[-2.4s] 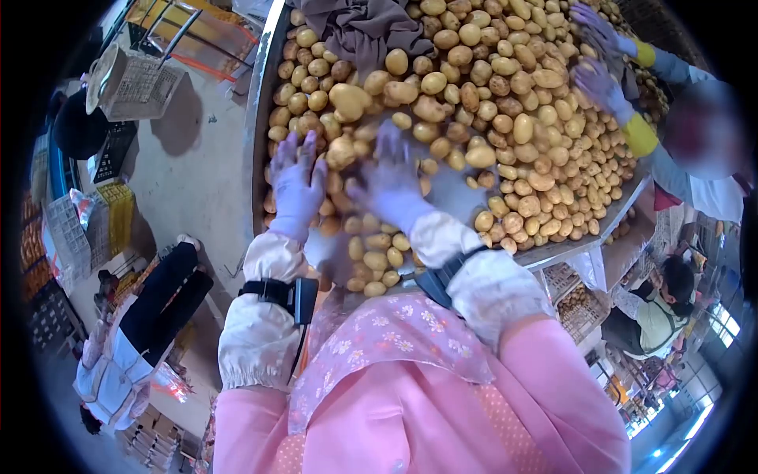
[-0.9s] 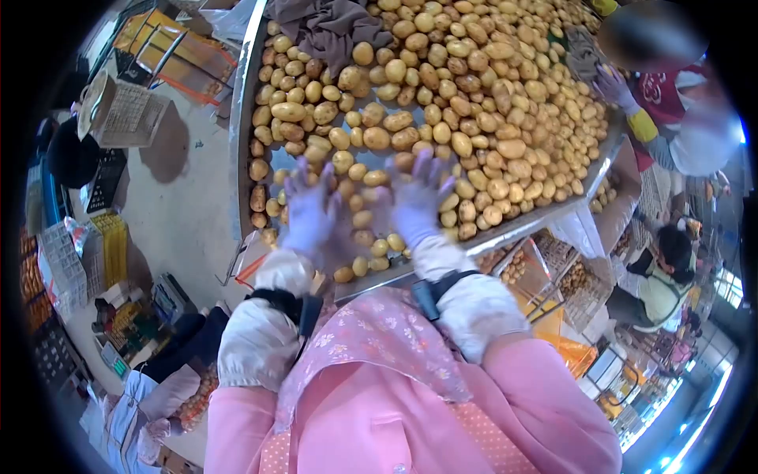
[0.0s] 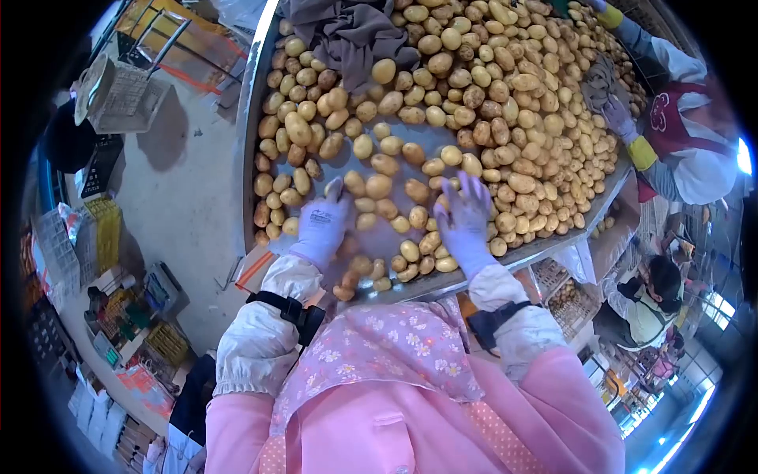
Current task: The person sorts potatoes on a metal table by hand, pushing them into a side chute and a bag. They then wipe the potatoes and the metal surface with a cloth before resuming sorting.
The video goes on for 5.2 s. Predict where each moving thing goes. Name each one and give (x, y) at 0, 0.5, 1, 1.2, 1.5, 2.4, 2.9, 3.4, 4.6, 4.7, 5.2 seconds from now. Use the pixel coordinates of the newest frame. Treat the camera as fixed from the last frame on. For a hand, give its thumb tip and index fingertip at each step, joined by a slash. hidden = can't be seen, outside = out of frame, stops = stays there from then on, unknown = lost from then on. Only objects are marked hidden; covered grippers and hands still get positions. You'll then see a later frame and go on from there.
small yellow potato: (334, 188) (334, 190) (539, 310) hidden hidden hidden hidden hidden hidden hidden hidden
small yellow potato: hidden hidden hidden hidden hidden (513, 303) (466, 292) hidden hidden hidden hidden
left hand: (343, 213)/(341, 199) (299, 254)/(297, 239) (416, 221)/(424, 196) (425, 254)/(442, 234) (380, 246)/(384, 228) (499, 307)/(516, 286) (461, 281)/(473, 249) (359, 268)/(364, 248) (324, 288)/(335, 262) (316, 272)/(319, 246) (334, 213)/(329, 183)
right hand: (440, 207)/(444, 181) (334, 211)/(333, 198) (532, 307)/(542, 298) (524, 267)/(535, 254) (458, 190)/(456, 180) (509, 308)/(512, 292) (481, 273)/(470, 262) (542, 268)/(549, 253) (429, 244)/(422, 211) (445, 187)/(447, 155) (436, 254)/(430, 226)

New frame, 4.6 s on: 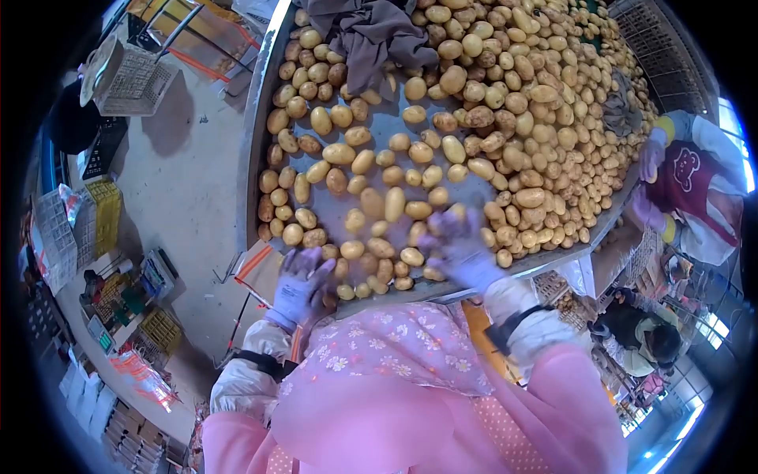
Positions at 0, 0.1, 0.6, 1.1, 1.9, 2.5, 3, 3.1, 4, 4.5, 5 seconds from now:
small brownish potato: hidden hidden hidden (474, 248) (474, 228) hidden hidden hidden hidden hidden hidden
left hand: (325, 289)/(338, 263) (318, 273)/(323, 246) (342, 216)/(338, 183) (316, 195)/(309, 172) (342, 193)/(345, 165) (327, 258)/(333, 238) (323, 247)/(325, 219) (313, 141)/(305, 112) (304, 278)/(304, 256) (321, 266)/(313, 248) (337, 230)/(325, 202)
right hand: (435, 250)/(430, 216) (455, 194)/(460, 161) (440, 261)/(437, 233) (471, 229)/(461, 236) (472, 221)/(473, 200) (498, 220)/(495, 213) (444, 189)/(449, 161) (390, 107)/(408, 75) (450, 277)/(448, 257) (409, 236)/(405, 224) (515, 312)/(528, 299)

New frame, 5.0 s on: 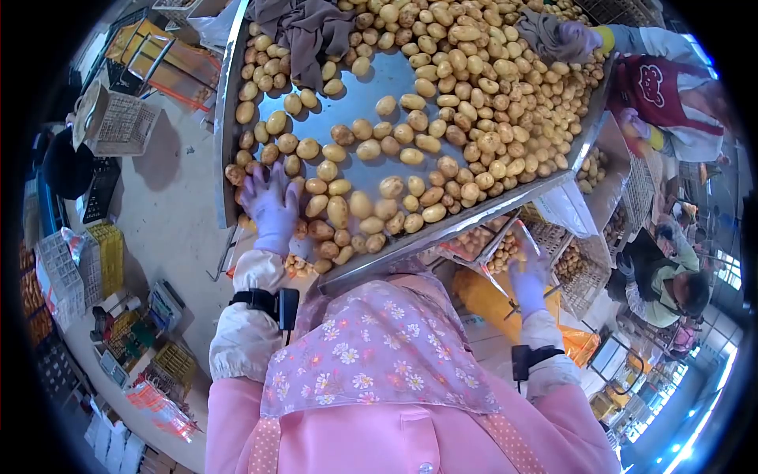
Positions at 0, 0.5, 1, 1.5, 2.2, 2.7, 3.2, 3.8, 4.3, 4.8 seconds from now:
left hand: (301, 189)/(288, 164) (297, 226)/(292, 200) (292, 178)/(279, 147) (263, 142)/(258, 131) (302, 214)/(304, 193) (347, 165)/(356, 142) (276, 196)/(279, 191) (384, 196)/(389, 167) (314, 160)/(315, 138) (324, 222)/(334, 198)
right hand: (508, 254)/(519, 237) (414, 197)/(400, 170) (395, 190)/(383, 157) (413, 229)/(408, 207) (382, 188)/(378, 175) (521, 238)/(525, 223) (437, 133)/(444, 104) (414, 192)/(411, 183) (468, 172)/(488, 149) (404, 98)/(421, 68)

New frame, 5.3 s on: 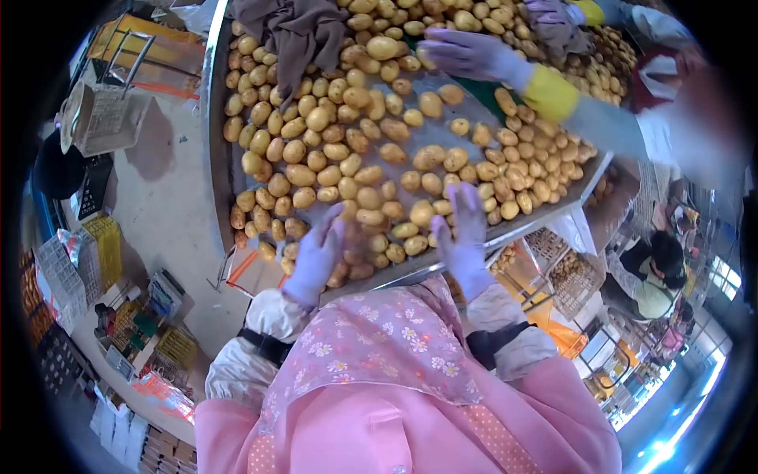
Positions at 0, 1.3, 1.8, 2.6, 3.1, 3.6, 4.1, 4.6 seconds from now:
left hand: (350, 242)/(344, 225) (282, 151)/(285, 125) (380, 253)/(390, 224) (302, 225)/(303, 212) (281, 199)/(311, 207) (354, 265)/(365, 242) (257, 219)/(254, 199) (315, 229)/(310, 196)
right hand: (431, 224)/(442, 192) (334, 143)/(337, 106) (417, 241)/(411, 233) (425, 172)/(426, 139) (336, 220)/(331, 182) (486, 145)/(476, 147) (433, 105)/(451, 79) (466, 195)/(481, 167)

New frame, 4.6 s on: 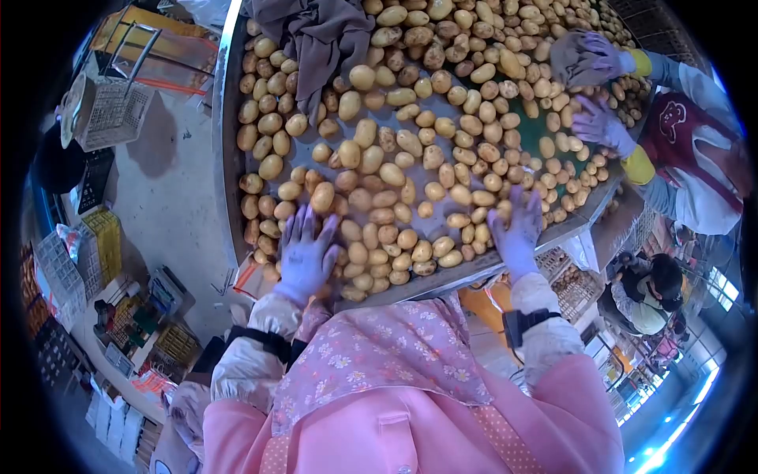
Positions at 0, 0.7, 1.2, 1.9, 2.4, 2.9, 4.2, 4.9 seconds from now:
oval golden potato: hidden hidden hidden (334, 285) (332, 264) (284, 220) hidden hidden
small yellow potato: hidden (320, 153) (467, 181) (460, 219) (453, 285) hidden hidden hidden
left hand: (334, 247)/(330, 213) (313, 226)/(310, 203) (286, 243)/(286, 223) (322, 289)/(337, 264) (318, 258)/(335, 249) (294, 244)/(295, 225) (336, 121)/(338, 89) (311, 279)/(315, 258)
right hand: (484, 217)/(500, 190) (344, 168)/(329, 156) (455, 193)/(456, 190) (450, 214)/(451, 204) (467, 279)/(452, 272) (489, 204)/(496, 198) (359, 209)/(355, 170) (458, 123)/(471, 98)

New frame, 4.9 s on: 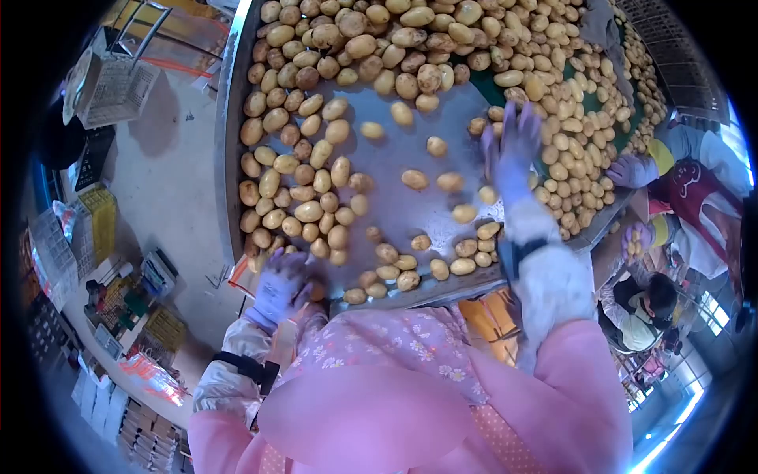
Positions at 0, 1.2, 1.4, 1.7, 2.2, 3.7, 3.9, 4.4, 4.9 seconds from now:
left hand: (309, 283)/(314, 262) (390, 270)/(387, 239) (355, 292)/(360, 269) (299, 246)/(300, 225) (278, 204)/(272, 180) (338, 274)/(351, 253) (315, 280)/(320, 256) (299, 228)/(295, 204) (301, 230)/(292, 198)
right hand: (473, 135)/(490, 111) (381, 247)/(372, 229) (437, 241)/(425, 247) (397, 167)/(396, 150) (559, 277)/(571, 271) (419, 248)/(415, 229) (423, 270)/(427, 250) (504, 272)/(513, 262) (599, 341)/(606, 338)

